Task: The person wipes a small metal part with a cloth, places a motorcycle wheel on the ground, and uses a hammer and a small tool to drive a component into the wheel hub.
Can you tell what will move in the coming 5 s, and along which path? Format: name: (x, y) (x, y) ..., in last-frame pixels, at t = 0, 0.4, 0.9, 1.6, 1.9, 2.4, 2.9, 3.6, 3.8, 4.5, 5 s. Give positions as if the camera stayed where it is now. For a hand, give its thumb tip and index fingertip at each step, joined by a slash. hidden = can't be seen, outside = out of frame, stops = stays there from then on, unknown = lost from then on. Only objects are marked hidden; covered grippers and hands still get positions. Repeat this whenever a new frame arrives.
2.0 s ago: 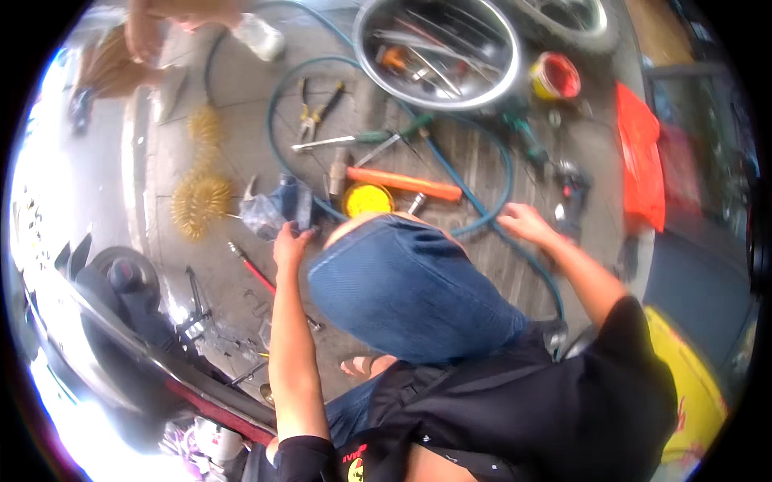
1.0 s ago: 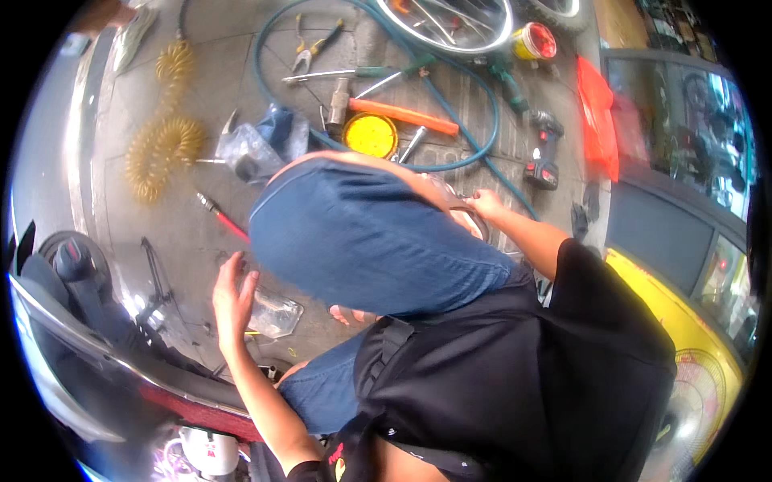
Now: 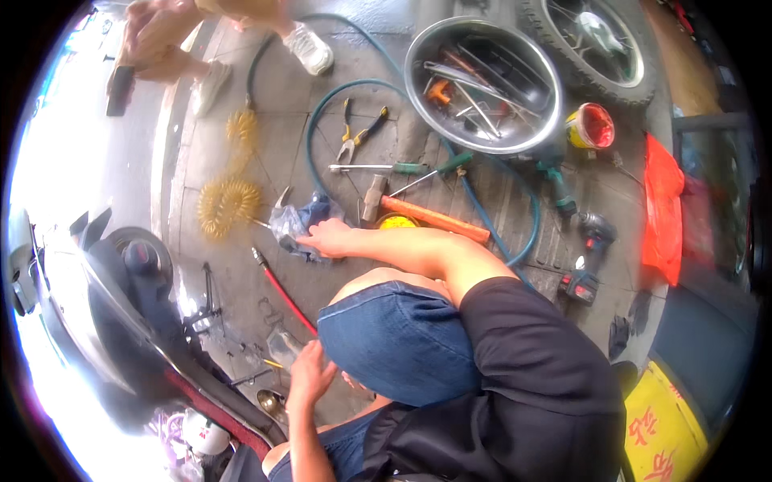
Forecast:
blue-grey cloth rag: (302, 224) (313, 235) (353, 319) (358, 292) (358, 292) (370, 294) (383, 303) (374, 297) (362, 296) (365, 298) (350, 248)
yellow plastic lid: (397, 223) (397, 223) (397, 223) (397, 223) (397, 223) (397, 223) (396, 241) (615, 129) (612, 126) (603, 125) (603, 125)
orange-handled sledgehammer: (420, 214) (420, 214) (420, 214) (420, 214) (414, 208) (431, 185) stops
left hand: (335, 361)/(327, 342) (362, 374)/(347, 355) (329, 325)/(333, 319) (368, 302)/(350, 287) (383, 317)/(373, 296) (377, 308)/(371, 299) (386, 311)/(381, 304) (395, 314)/(389, 307) (390, 314)/(384, 308) (366, 311)/(359, 300) (336, 231)/(337, 218)
right hand: (321, 247)/(312, 239) (328, 254)/(343, 246) (376, 290)/(372, 283) (441, 174)/(443, 167) (436, 216)/(431, 198) (436, 203)/(434, 194) (411, 230)/(412, 220) (606, 149)/(616, 142) (601, 136)/(612, 129) (468, 157)/(472, 143) (343, 239)/(320, 235)

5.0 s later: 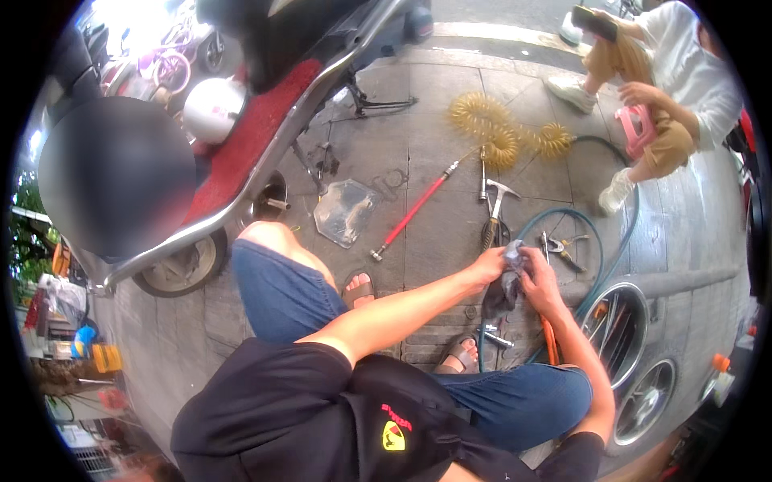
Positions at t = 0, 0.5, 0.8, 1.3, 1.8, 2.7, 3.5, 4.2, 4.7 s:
blue-grey cloth rag: (509, 275) (569, 247) (554, 232) (468, 217) (514, 200) (502, 195) (486, 177) (453, 243) hidden
left hand: (513, 257)/(521, 254) (575, 229)/(585, 227) (564, 228)/(578, 224) (472, 210)/(469, 204) (527, 209)/(527, 203) (502, 196)/(505, 189) (499, 230)/(507, 200) (360, 167)/(372, 142) (490, 303)/(505, 288)
right hand: (521, 271)/(520, 250) (574, 250)/(572, 219) (553, 253)/(567, 220) (515, 211)/(519, 198) (536, 199)/(542, 188) (546, 206)/(547, 194) (521, 208)/(522, 200) (468, 249)/(468, 236) (517, 267)/(525, 252)

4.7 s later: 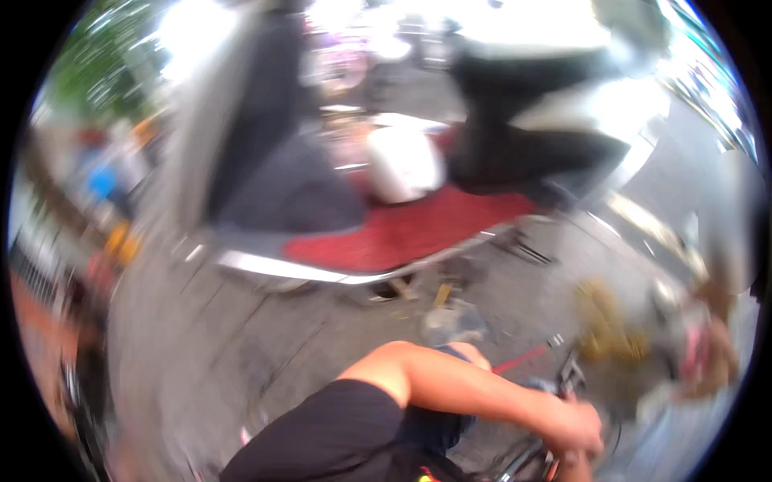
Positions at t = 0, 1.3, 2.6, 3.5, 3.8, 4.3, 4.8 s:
steel basin of tools: (612, 468) (612, 468) (612, 468) (612, 468) (612, 468) (611, 468) (634, 454)
left hand: (562, 454)/(575, 443) (546, 433)/(562, 418) (514, 481)/(530, 472) outside/(515, 477) (503, 470)/(509, 459) (455, 477)/(459, 465) (466, 470)/(468, 458)
right hand: (557, 407)/(567, 395) outside outside outside outside outside (608, 474)/(606, 472)

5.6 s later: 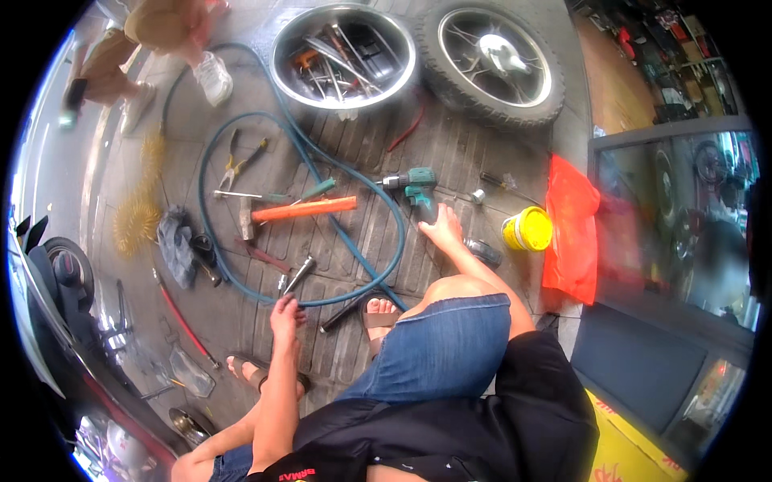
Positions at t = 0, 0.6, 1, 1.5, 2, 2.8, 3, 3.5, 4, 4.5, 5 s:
steel basin of tools: (343, 57) (343, 57) (335, 55) (330, 33) stops
green cordless drill: (421, 193) (442, 250) stops
motorcycle wheel with tire: (492, 60) (492, 60) (492, 60) (492, 60) (480, 74) (396, 170) (366, 213) (359, 218) stops
silver drum brake plate: (499, 52) (499, 52) (499, 52) (499, 52) (499, 52) (499, 52) (499, 52) (409, 197) (393, 196) (395, 161) (193, 283)
left hand: (294, 300)/(292, 293) (250, 306)/(246, 297) (265, 324)/(252, 311) (264, 324)/(255, 313) (237, 355)/(228, 338) (169, 324)/(165, 306) (208, 289)/(208, 272) (244, 294)/(244, 279) (259, 267)/(265, 252) (246, 254)/(258, 245) (156, 266)/(165, 259)
right hand: (421, 224)/(441, 205) (453, 179)/(464, 170) (370, 90)/(362, 94) (474, 74)/(487, 74) (454, 90)/(472, 97) (325, 178)/(351, 190) (292, 254)/(326, 241) (372, 195)/(391, 192) (406, 217)/(396, 230) (403, 194)/(392, 200) (215, 283)/(229, 295)

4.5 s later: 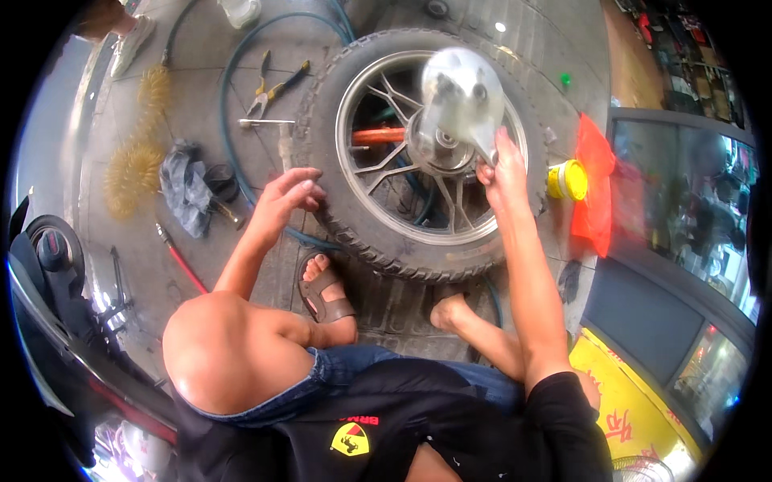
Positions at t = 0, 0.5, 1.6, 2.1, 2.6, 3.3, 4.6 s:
motorcycle wheel with tire: (425, 151) (425, 151) (425, 151) (428, 146) (527, 93) (588, 67) (595, 65)
silver drum brake plate: (462, 96) (233, 226) (267, 253) stops
left hand: (308, 184)/(318, 175) (170, 214)/(179, 205) (243, 214)/(234, 201) (322, 217)/(335, 219) (516, 71)/(489, 93) (541, 94)/(537, 65) (559, 87)/(553, 52)
right hand: (501, 128)/(483, 133) (260, 225)/(274, 239) (364, 238)/(363, 227) (402, 246)/(412, 211) (616, 115)/(576, 120) (695, 48)/(687, 44) unknown

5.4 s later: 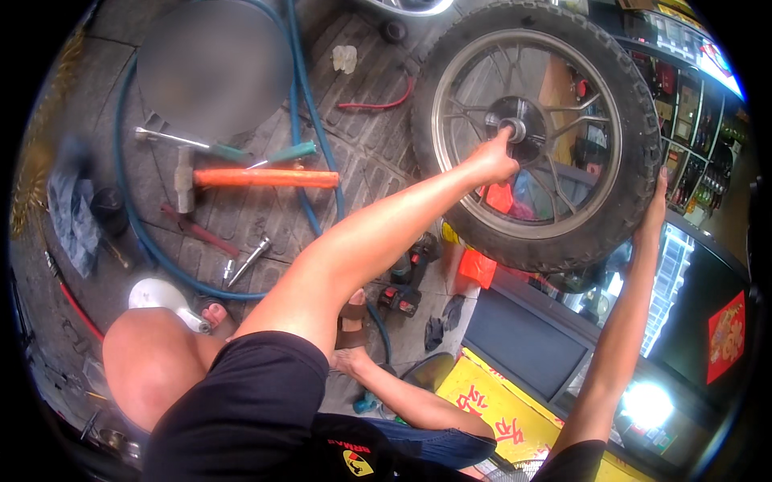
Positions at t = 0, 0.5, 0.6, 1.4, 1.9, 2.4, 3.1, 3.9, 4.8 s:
motorcycle wheel with tire: (534, 135) (534, 133) (534, 133) (535, 138) (534, 139) (534, 138) (535, 141) (522, 141) (364, 196)
left hand: (512, 169)/(508, 135) (500, 164)/(505, 124) (499, 163)/(506, 124) (501, 158)/(512, 122) (509, 160)/(510, 128) (503, 166)/(505, 130) (505, 161)/(512, 127) (505, 158)/(497, 134) (239, 254)/(283, 210)

